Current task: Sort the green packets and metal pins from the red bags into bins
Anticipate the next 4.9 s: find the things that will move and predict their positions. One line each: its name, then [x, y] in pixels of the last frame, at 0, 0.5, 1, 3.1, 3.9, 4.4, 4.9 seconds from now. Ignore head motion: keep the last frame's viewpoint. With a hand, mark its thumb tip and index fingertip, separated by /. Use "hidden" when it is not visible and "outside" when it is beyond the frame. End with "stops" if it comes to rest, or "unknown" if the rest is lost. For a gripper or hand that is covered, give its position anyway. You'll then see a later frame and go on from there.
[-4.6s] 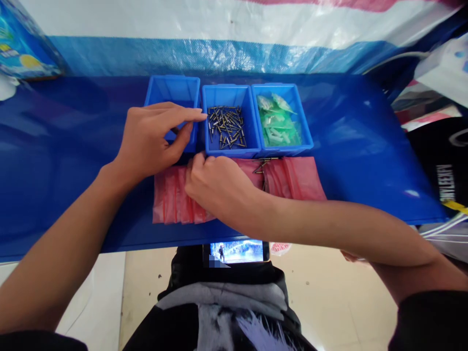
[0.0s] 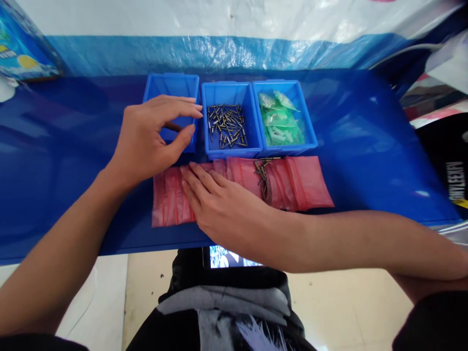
left hand: [197, 131]/[208, 117] [213, 160]/[227, 134] [209, 155]/[216, 146] [209, 155]/[220, 151] stops
right hand: [197, 208]/[184, 194] [295, 126]/[284, 128] [255, 180]/[246, 183] unknown

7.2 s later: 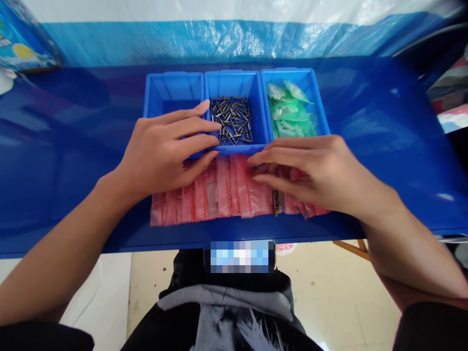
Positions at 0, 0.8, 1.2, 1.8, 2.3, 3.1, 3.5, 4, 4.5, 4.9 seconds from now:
small stack of red bags: [300, 205] [300, 205] [300, 205] [300, 205] [311, 182] [335, 171] [351, 168] stops
bunch of metal pins: [276, 200] [276, 200] [276, 200] [276, 200] [276, 200] [276, 200] [276, 200] [276, 200] [276, 200] [280, 185]
right hand: [260, 175]/[250, 173] [277, 180]/[263, 184] [267, 175]/[260, 182] [285, 149]/[274, 120] [292, 212]/[283, 170] [323, 204]/[305, 184] [309, 196]/[290, 195] [272, 187]/[268, 193] [289, 199]/[279, 169] [275, 194]/[269, 166]

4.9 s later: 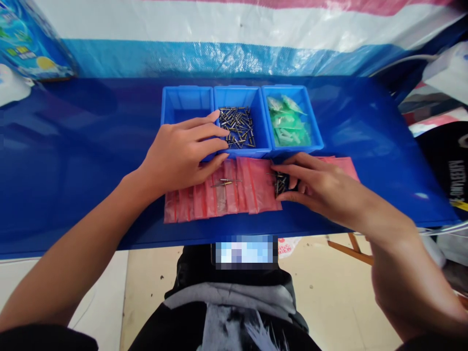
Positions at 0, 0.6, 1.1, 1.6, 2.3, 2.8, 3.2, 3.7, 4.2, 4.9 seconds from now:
bunch of metal pins: [282, 183] [285, 179] [289, 172] [263, 175] [227, 180] stops
few metal pins: [280, 162] [280, 162] [280, 162] [280, 162] [280, 162] [294, 172] hidden hidden hidden [299, 169]
right hand: [277, 193]/[270, 168] [286, 180]/[280, 178] [286, 172]/[279, 172] [234, 173]/[224, 177] [297, 187]/[283, 174] [292, 171]/[287, 168] [288, 172]/[279, 171] [285, 175]/[279, 178] unknown

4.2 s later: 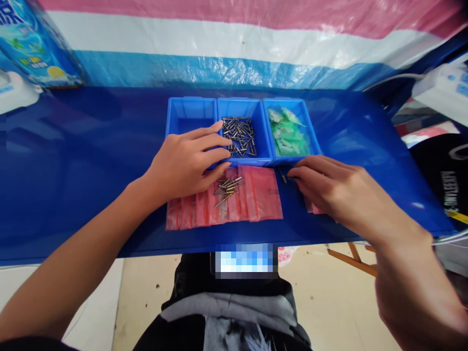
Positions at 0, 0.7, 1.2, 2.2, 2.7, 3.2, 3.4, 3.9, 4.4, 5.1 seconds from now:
small stack of red bags: [316, 206] [316, 206] [316, 206] [314, 194] [329, 215] [279, 193] [281, 196] [285, 193] [280, 191] [272, 209]

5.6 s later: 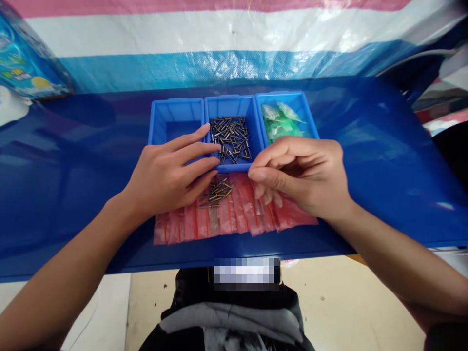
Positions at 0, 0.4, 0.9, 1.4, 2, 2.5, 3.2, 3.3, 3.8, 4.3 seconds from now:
right hand: [245, 179]/[254, 177] [247, 179]/[230, 168] [232, 195]/[218, 191] [244, 176]/[244, 171] [235, 203]/[218, 204] [235, 198]/[222, 196] [253, 170]/[239, 171] [242, 189]/[227, 195] [233, 194]/[218, 193] [242, 177]/[236, 153]

